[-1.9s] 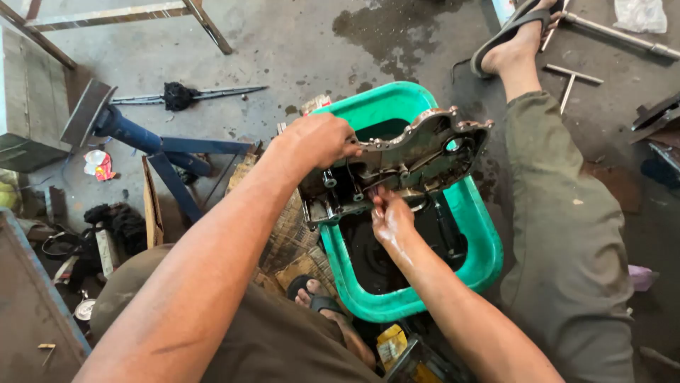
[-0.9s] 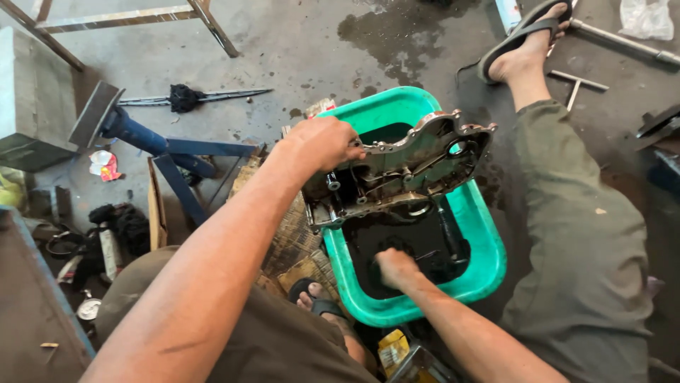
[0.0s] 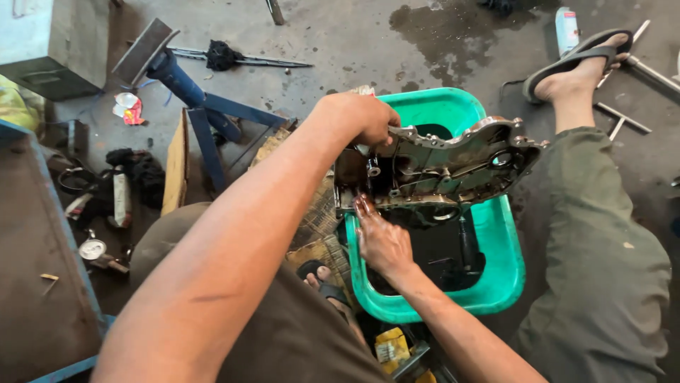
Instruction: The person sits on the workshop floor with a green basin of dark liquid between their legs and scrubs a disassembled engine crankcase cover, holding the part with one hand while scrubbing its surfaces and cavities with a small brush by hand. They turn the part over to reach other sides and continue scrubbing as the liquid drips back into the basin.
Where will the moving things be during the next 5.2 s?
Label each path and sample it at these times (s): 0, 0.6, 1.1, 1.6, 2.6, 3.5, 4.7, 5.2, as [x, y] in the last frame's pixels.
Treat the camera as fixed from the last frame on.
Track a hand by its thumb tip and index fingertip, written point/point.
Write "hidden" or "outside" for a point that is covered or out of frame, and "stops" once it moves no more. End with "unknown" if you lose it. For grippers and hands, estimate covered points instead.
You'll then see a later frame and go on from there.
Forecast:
right hand: [360, 230]/[359, 200] [360, 221]/[359, 182] [376, 227]/[359, 199] [370, 209]/[362, 197] [371, 212]/[369, 198] [356, 216]/[364, 192] [370, 232]/[365, 181] [360, 232]/[367, 183]

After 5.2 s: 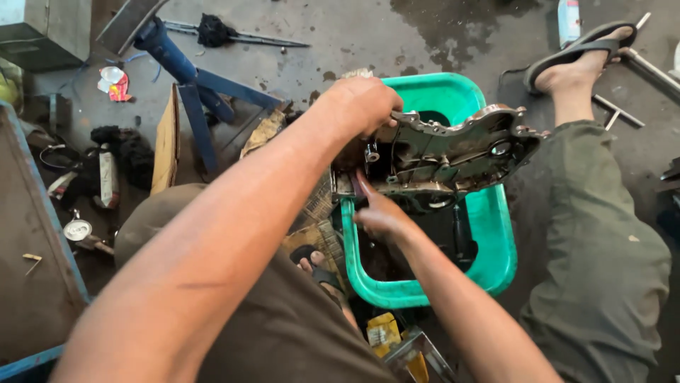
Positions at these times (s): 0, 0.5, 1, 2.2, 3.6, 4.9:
small purple scrubbing brush: [358, 185] [361, 195] [359, 185] [355, 178] [358, 200] [346, 196]
left hand: [386, 126]/[388, 120] [378, 123]/[390, 113] [375, 125]/[389, 118] [380, 117]/[395, 107] [374, 122]/[390, 109] [372, 119]/[385, 112]
right hand: [354, 219]/[361, 170] [367, 236]/[363, 179] [369, 221]/[357, 170] [366, 216]/[351, 167] [357, 231]/[361, 178] [359, 232]/[350, 178]

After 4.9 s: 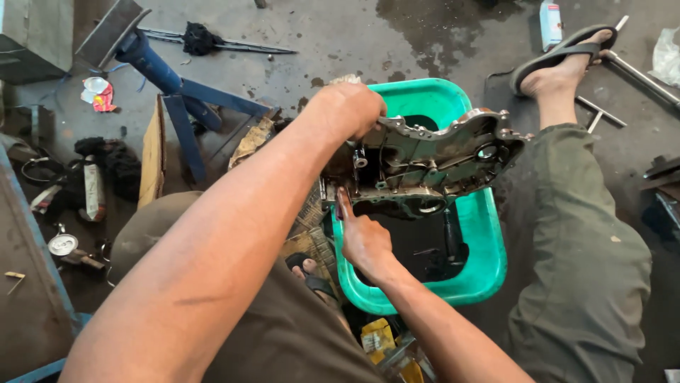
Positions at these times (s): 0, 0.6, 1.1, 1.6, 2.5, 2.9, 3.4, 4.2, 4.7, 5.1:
small purple scrubbing brush: [341, 204] [338, 195] [332, 197] [333, 213] [357, 220] [351, 222] [357, 212] [337, 195] [337, 195] [348, 197]
left hand: [365, 129]/[378, 121] [367, 131]/[382, 122] [393, 138]/[376, 123] [396, 138]/[374, 123] [389, 135]/[375, 124] [395, 135]/[375, 123] [398, 137]/[378, 122] [398, 139]/[376, 123] [404, 137]/[375, 122] [404, 137]/[375, 121]
right hand: [354, 240]/[345, 186] [337, 230]/[342, 176] [331, 234]/[335, 176] [332, 252]/[332, 193] [355, 222]/[363, 206] [347, 224]/[351, 216] [354, 206]/[354, 192] [330, 213]/[330, 196] [332, 208]/[339, 197] [349, 199]/[351, 192]

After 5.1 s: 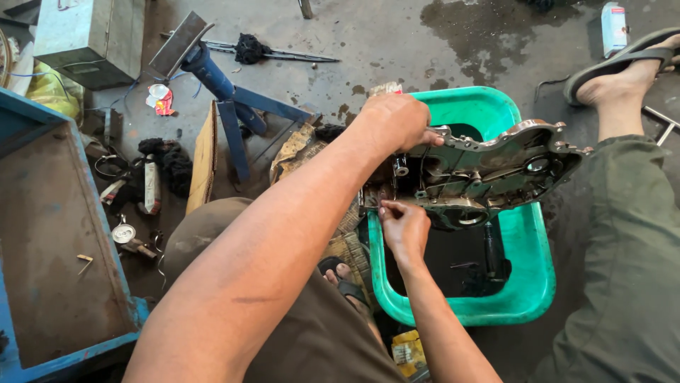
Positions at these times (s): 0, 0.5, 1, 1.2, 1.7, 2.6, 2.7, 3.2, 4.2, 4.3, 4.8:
small purple scrubbing brush: [382, 205] [377, 195] [376, 193] [368, 197] [367, 197] [365, 194] [367, 203] [367, 201] [368, 206] [368, 205] [365, 193]
right hand: [383, 208]/[385, 201] [381, 195]/[383, 186] [379, 199]/[378, 179] [372, 199]/[368, 182] [368, 192]/[364, 184] [377, 205]/[361, 190] [370, 211]/[363, 205] [372, 212]/[360, 203] [370, 216]/[362, 212] [372, 222]/[360, 215] [369, 198]/[360, 190]

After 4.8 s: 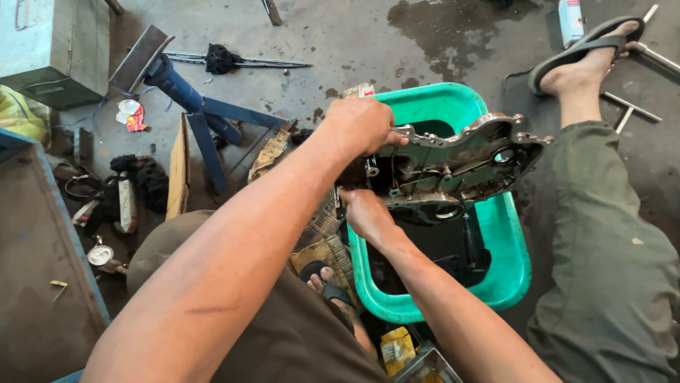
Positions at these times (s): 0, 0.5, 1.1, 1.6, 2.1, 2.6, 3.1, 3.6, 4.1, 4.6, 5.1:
small purple scrubbing brush: [343, 195] [348, 203] [353, 255] [349, 228] [344, 201] [344, 201] [345, 202] [342, 204] [344, 202] [347, 201] [343, 213]
right hand: [347, 200]/[338, 192] [351, 216]/[339, 213] [362, 262]/[347, 250] [423, 262]/[415, 253] [351, 209]/[339, 194] [342, 197]/[338, 197] [351, 211]/[334, 195] [351, 219]/[331, 203] [348, 212]/[330, 202] [354, 221]/[351, 190] [347, 220]/[336, 210]

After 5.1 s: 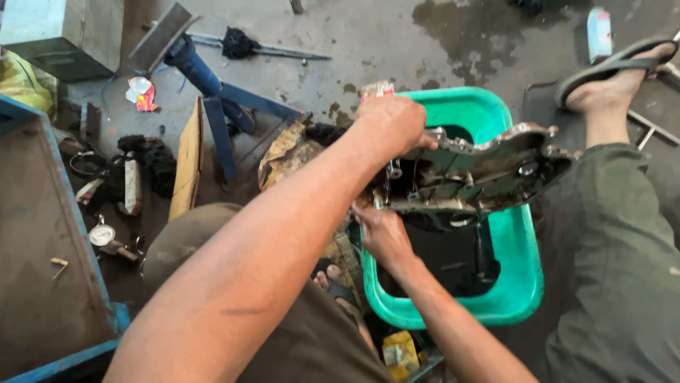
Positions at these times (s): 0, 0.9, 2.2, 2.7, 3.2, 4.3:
small purple scrubbing brush: [358, 211] hidden [383, 196] [382, 208] [389, 203] hidden
right hand: [361, 219]/[352, 207] [417, 267]/[421, 261] [358, 217]/[383, 193] [366, 227]/[382, 196] [394, 225]/[391, 203] [418, 258]/[412, 253]

